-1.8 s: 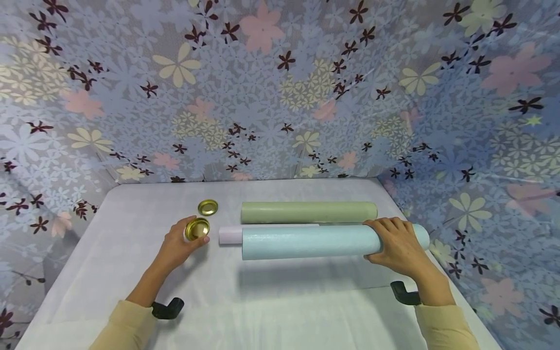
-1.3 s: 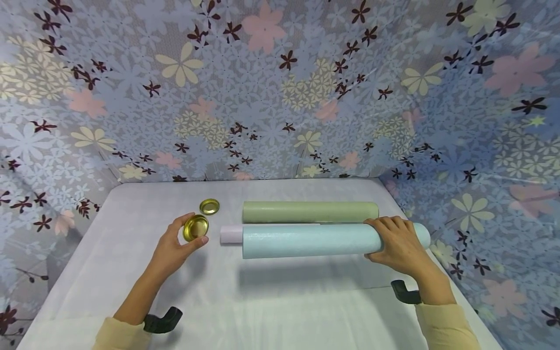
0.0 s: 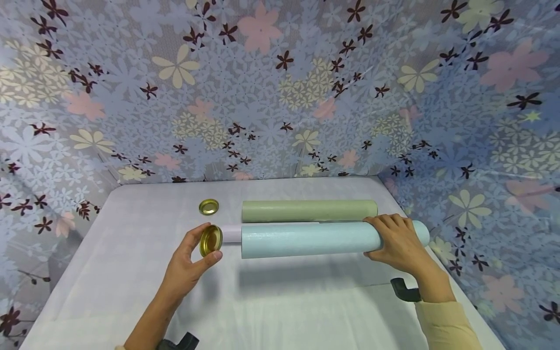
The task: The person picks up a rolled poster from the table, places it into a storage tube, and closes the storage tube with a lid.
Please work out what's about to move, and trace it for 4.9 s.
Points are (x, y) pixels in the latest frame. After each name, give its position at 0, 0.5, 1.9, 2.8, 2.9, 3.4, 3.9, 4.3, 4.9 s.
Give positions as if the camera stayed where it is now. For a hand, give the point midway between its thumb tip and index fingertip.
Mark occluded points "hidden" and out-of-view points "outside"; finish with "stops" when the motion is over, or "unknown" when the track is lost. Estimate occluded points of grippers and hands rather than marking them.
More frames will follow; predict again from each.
round gold lid: (211, 241) (219, 243) (235, 244) (237, 246) (237, 247) stops
left hand: (225, 237) (231, 240) (245, 244) (248, 245) (248, 245) (247, 246) (245, 247) (245, 247) (248, 250)

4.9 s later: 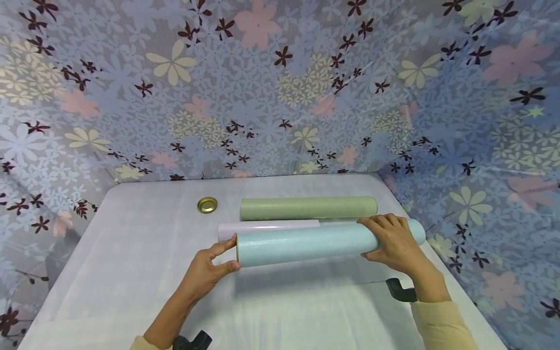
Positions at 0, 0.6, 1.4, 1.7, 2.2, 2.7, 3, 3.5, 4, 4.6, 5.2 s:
light blue storage tube: (329, 240) (330, 240) (332, 239) (333, 240) (334, 246) (333, 259) (333, 267) (332, 274) stops
left hand: (247, 250) (246, 248) (260, 243) (267, 245) (271, 253) (273, 263) (275, 268) (274, 275) stops
right hand: (366, 237) (368, 238) (371, 237) (372, 237) (371, 243) (368, 257) (368, 263) (367, 269) stops

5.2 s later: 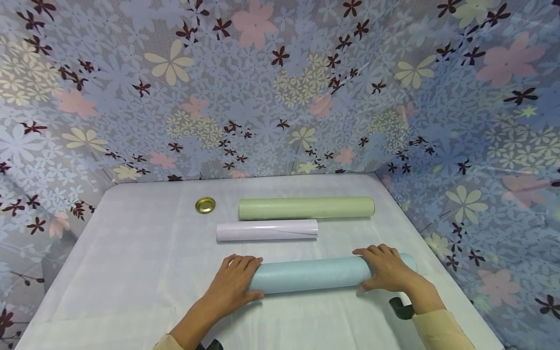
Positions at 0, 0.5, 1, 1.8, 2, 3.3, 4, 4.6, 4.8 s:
left hand: (270, 275) (266, 262) (249, 237) (240, 226) (239, 227) (247, 233) (249, 232) (244, 234) (244, 234)
right hand: (362, 268) (360, 252) (355, 218) (347, 200) (347, 201) (340, 206) stops

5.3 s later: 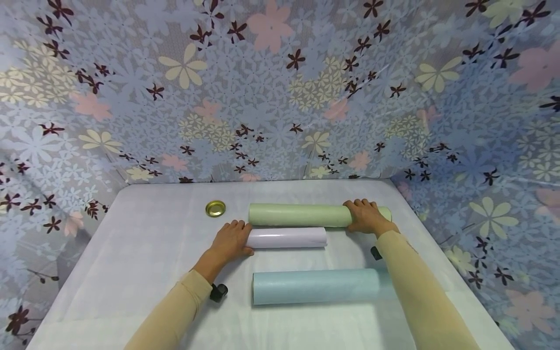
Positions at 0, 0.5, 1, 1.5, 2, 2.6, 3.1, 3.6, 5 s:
light green storage tube: (319, 216) (321, 216) (323, 215) (326, 213) (330, 210) (338, 206) (344, 203) (348, 201) (357, 198)
rolled white poster: (275, 237) (273, 238) (269, 238) (266, 235) (264, 231) (251, 226) (242, 224) (231, 221) (193, 211)
left hand: (259, 240) (259, 240) (253, 239) (248, 236) (245, 232) (232, 228) (223, 225) (211, 224) (175, 217)
right hand: (351, 217) (352, 217) (356, 216) (360, 213) (363, 209) (372, 207) (377, 205) (383, 203) (393, 200)

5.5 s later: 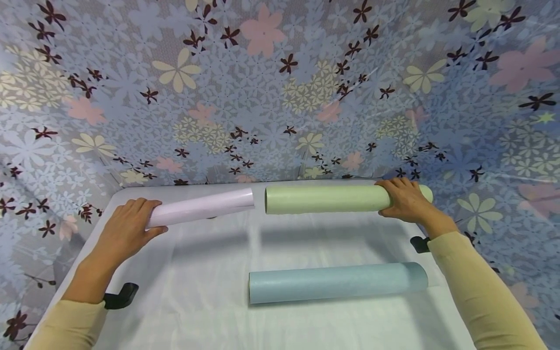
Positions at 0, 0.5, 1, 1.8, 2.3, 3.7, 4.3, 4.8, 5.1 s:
light green storage tube: (348, 198) (347, 201) (346, 201) (345, 200) (345, 201) hidden (333, 206) (330, 207) (328, 208)
rolled white poster: (189, 210) (193, 211) (200, 212) (205, 212) (208, 212) (229, 212) (236, 213) stops
left hand: (171, 218) (175, 218) (181, 220) (184, 219) (187, 219) (210, 216) (222, 216) (229, 217) (234, 218)

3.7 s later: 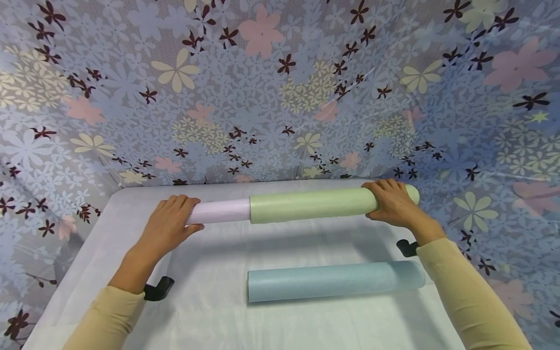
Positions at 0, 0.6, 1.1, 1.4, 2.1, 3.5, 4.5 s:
left hand: (209, 215) (220, 216) (227, 216) (233, 217) (240, 219) (225, 213) (208, 217)

